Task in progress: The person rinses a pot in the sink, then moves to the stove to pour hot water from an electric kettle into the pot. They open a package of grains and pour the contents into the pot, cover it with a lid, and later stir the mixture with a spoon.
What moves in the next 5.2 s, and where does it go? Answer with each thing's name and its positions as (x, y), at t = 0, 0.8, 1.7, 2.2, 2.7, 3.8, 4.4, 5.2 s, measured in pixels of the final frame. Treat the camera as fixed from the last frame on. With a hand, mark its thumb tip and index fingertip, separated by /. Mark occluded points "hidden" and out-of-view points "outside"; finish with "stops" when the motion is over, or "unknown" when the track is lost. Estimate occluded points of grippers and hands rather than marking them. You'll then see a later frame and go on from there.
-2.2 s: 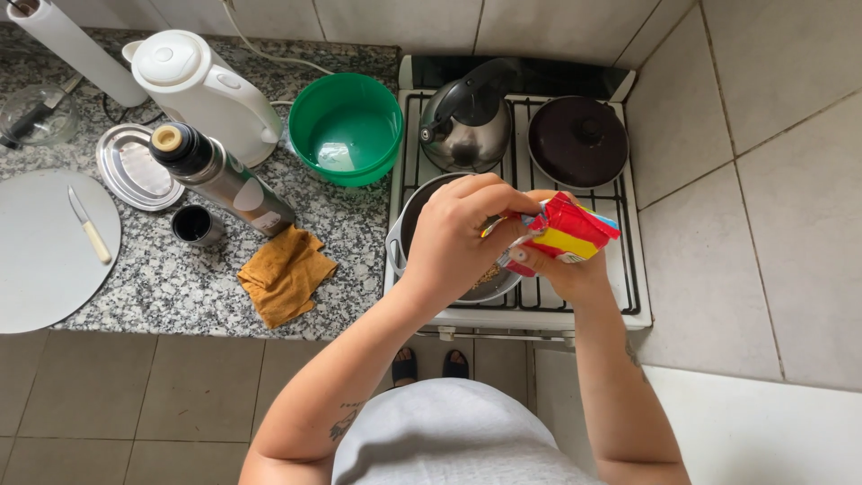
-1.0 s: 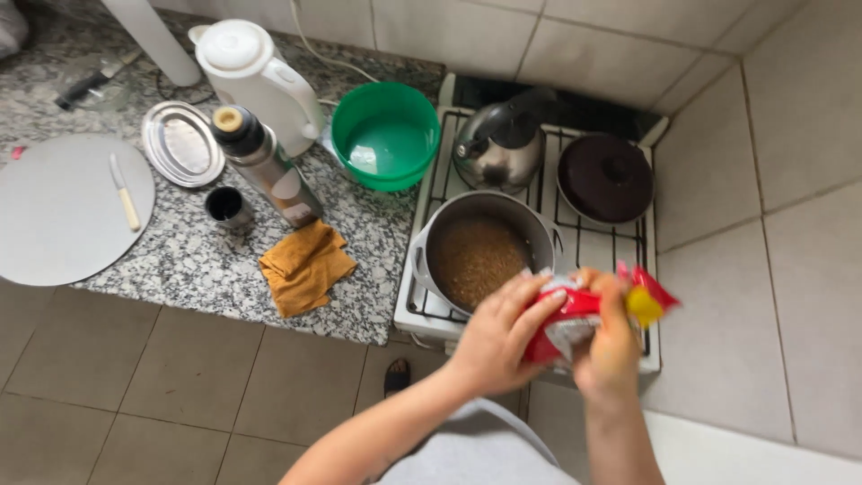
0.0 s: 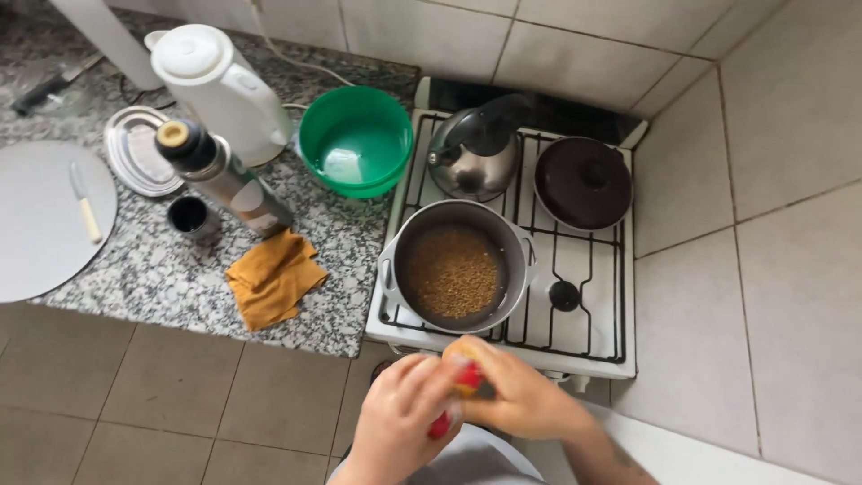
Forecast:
red and yellow grain package: (455, 395) (356, 462) outside outside outside outside outside outside
dark purple pot lid: (583, 183) (584, 189) (456, 279) (446, 285) (446, 285) hidden hidden hidden
left hand: (452, 399)/(460, 363) (365, 442)/(348, 428) (266, 466)/(279, 453) (253, 466)/(250, 450) outside outside outside outside
right hand: (441, 409)/(446, 376) (588, 173)/(599, 163) (459, 273)/(461, 253) (303, 454)/(286, 408) outside outside outside outside

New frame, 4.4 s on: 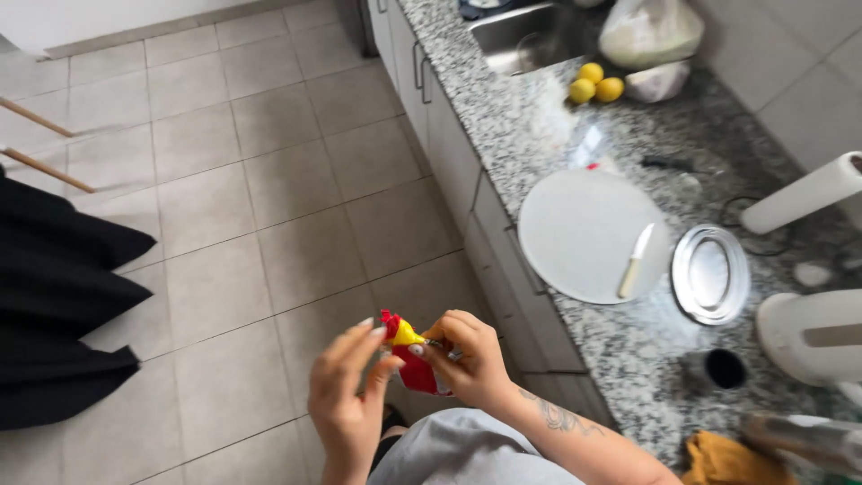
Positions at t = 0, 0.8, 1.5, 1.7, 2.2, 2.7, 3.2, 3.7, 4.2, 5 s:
red and yellow grain package: (414, 354) (460, 304) (447, 267) (414, 272) outside (448, 484) outside outside outside outside
left hand: (394, 358)/(377, 335) (448, 287)/(444, 292) (428, 261)/(430, 269) (389, 272)/(367, 255) outside outside outside outside outside outside
right hand: (416, 345)/(432, 350) (634, 220)/(634, 211) (622, 171)/(617, 161) (507, 167)/(503, 162) (419, 466)/(396, 472) outside/(424, 474) outside outside outside outside

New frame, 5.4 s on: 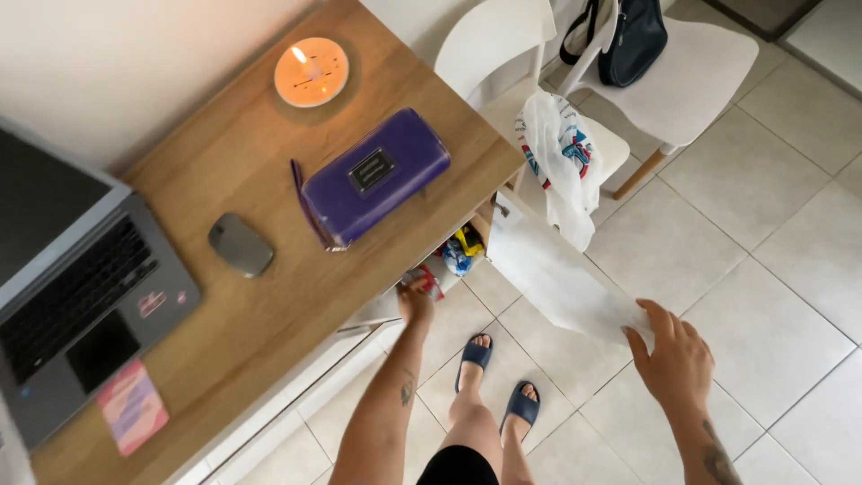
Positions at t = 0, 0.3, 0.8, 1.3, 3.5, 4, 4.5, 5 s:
white sideboard door: (559, 276) (560, 302) (539, 279) (513, 273) hidden hidden hidden hidden
left hand: (415, 291)/(427, 279) (423, 294)/(412, 285) (480, 354)/(474, 335) (540, 329)/(534, 302) unknown
right hand: (629, 327)/(644, 306) (626, 367)/(644, 346) (601, 341)/(605, 304) (537, 366)/(536, 337) unknown

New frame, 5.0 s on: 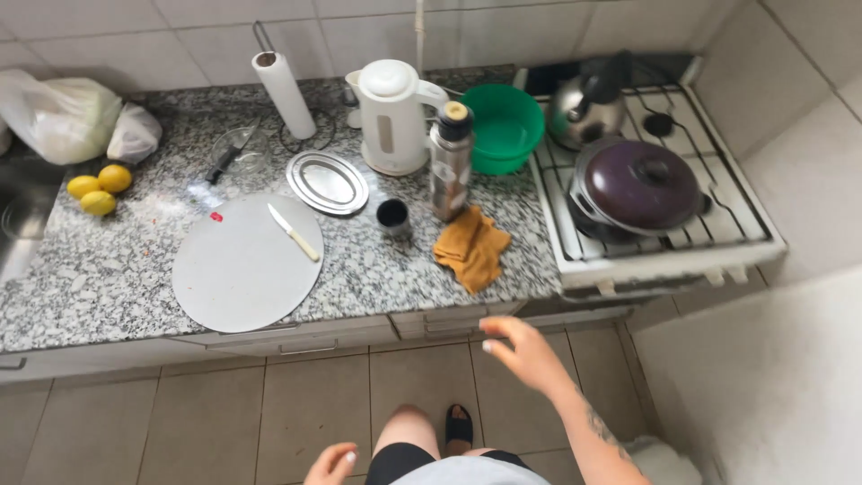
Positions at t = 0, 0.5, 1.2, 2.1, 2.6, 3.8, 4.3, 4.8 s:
dark purple pot lid: (641, 185) (641, 185) (657, 180) (711, 188) stops
white cutlery drawer: (458, 319) hidden hidden (458, 378) (470, 413) (480, 408) stops
metal spoon: hidden hidden hidden hidden hidden hidden (523, 373) (686, 216)
left hand: (352, 454)/(355, 445) (368, 274)/(375, 274) (472, 353)/(453, 350) (505, 412)/(491, 410) (522, 480)/(516, 483) (415, 333)/(415, 338) (526, 374)/(525, 383) (621, 368)/(614, 362)
right hand: (487, 343)/(482, 325) (564, 194)/(570, 183) (666, 173)/(667, 154) (713, 181)/(723, 166) unknown

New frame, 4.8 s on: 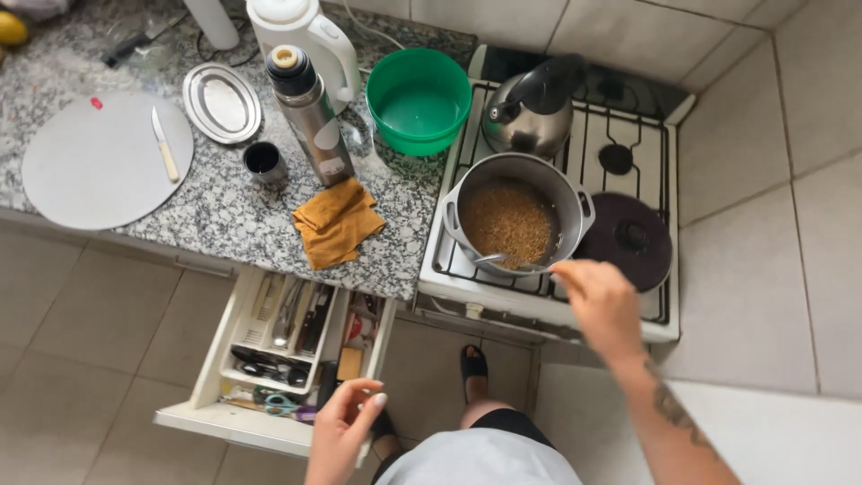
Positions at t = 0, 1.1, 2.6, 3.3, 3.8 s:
metal spoon: (517, 265) (546, 224) (501, 227) (543, 226) (517, 208)
left hand: (381, 401)/(381, 392) (436, 372)/(437, 373) (424, 399)/(428, 398) (419, 403)/(422, 401) (357, 438)/(349, 426)
right hand: (553, 281)/(548, 275) (581, 232)/(573, 240) (526, 227)/(523, 232) (567, 249)/(564, 255) (541, 204)/(540, 210)

